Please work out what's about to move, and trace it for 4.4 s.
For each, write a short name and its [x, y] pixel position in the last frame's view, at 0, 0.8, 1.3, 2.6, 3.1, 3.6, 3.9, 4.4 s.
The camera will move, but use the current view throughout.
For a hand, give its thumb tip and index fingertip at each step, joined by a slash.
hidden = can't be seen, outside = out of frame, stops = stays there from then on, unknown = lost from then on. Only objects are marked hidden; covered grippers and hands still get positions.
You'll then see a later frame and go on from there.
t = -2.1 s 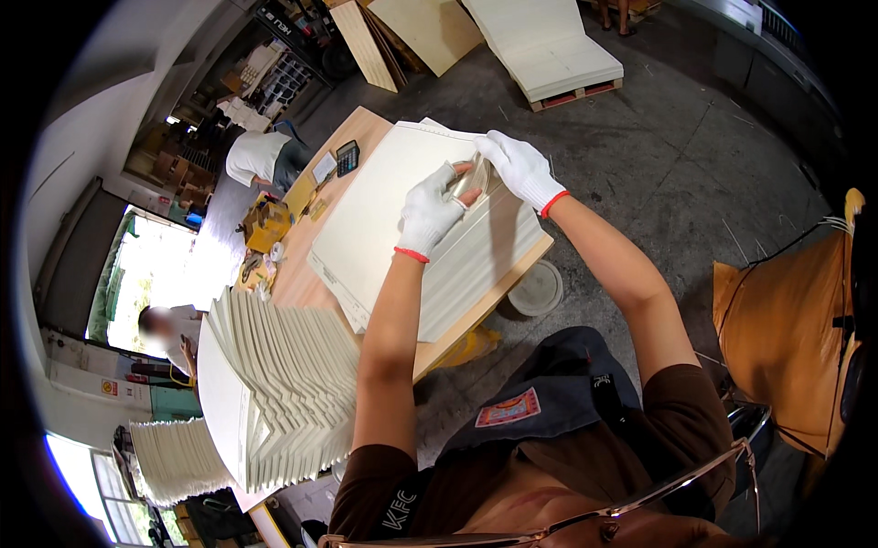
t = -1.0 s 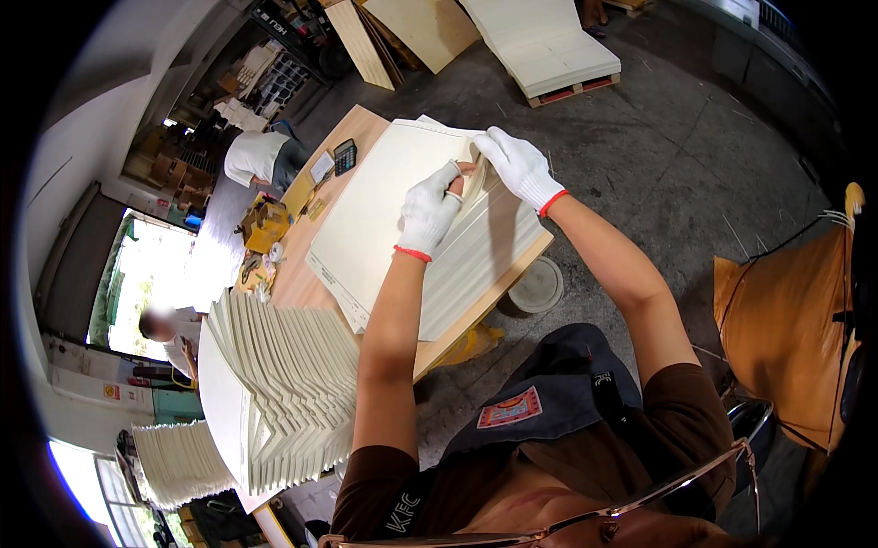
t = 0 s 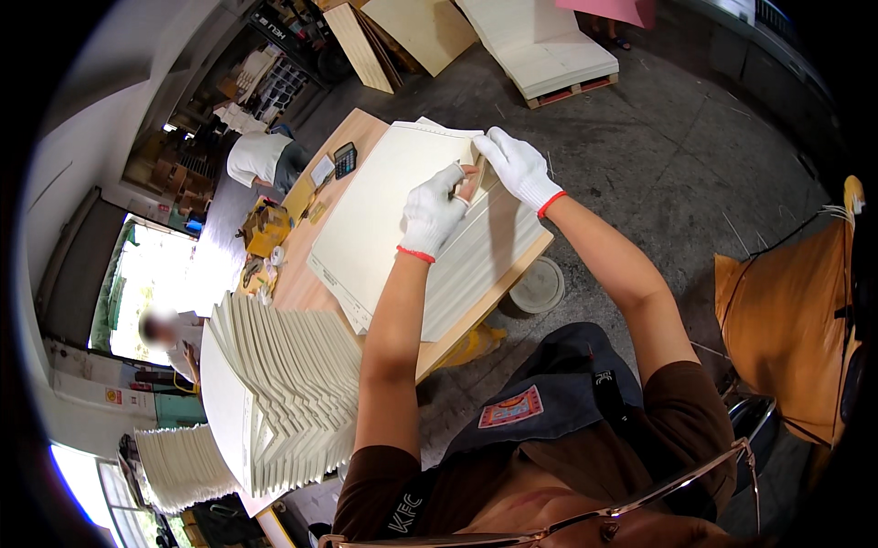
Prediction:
bunch of cream printed sheets: [387, 212] [382, 212] [382, 213] [385, 210] [384, 210] [385, 213] [387, 211] [434, 276]
left hand: [467, 189]/[471, 168] [466, 172]/[461, 152] [467, 189]/[464, 171] [472, 188]/[470, 167] [476, 190]/[473, 167] [466, 192]/[460, 165] [455, 284]/[454, 272] [429, 355]/[421, 340]
right hand: [479, 140]/[493, 150] [478, 164]/[489, 151] [480, 140]/[487, 152] [482, 142]/[492, 150] [482, 141]/[494, 151] [475, 149]/[463, 155] [458, 187]/[451, 190] [546, 187]/[530, 180]

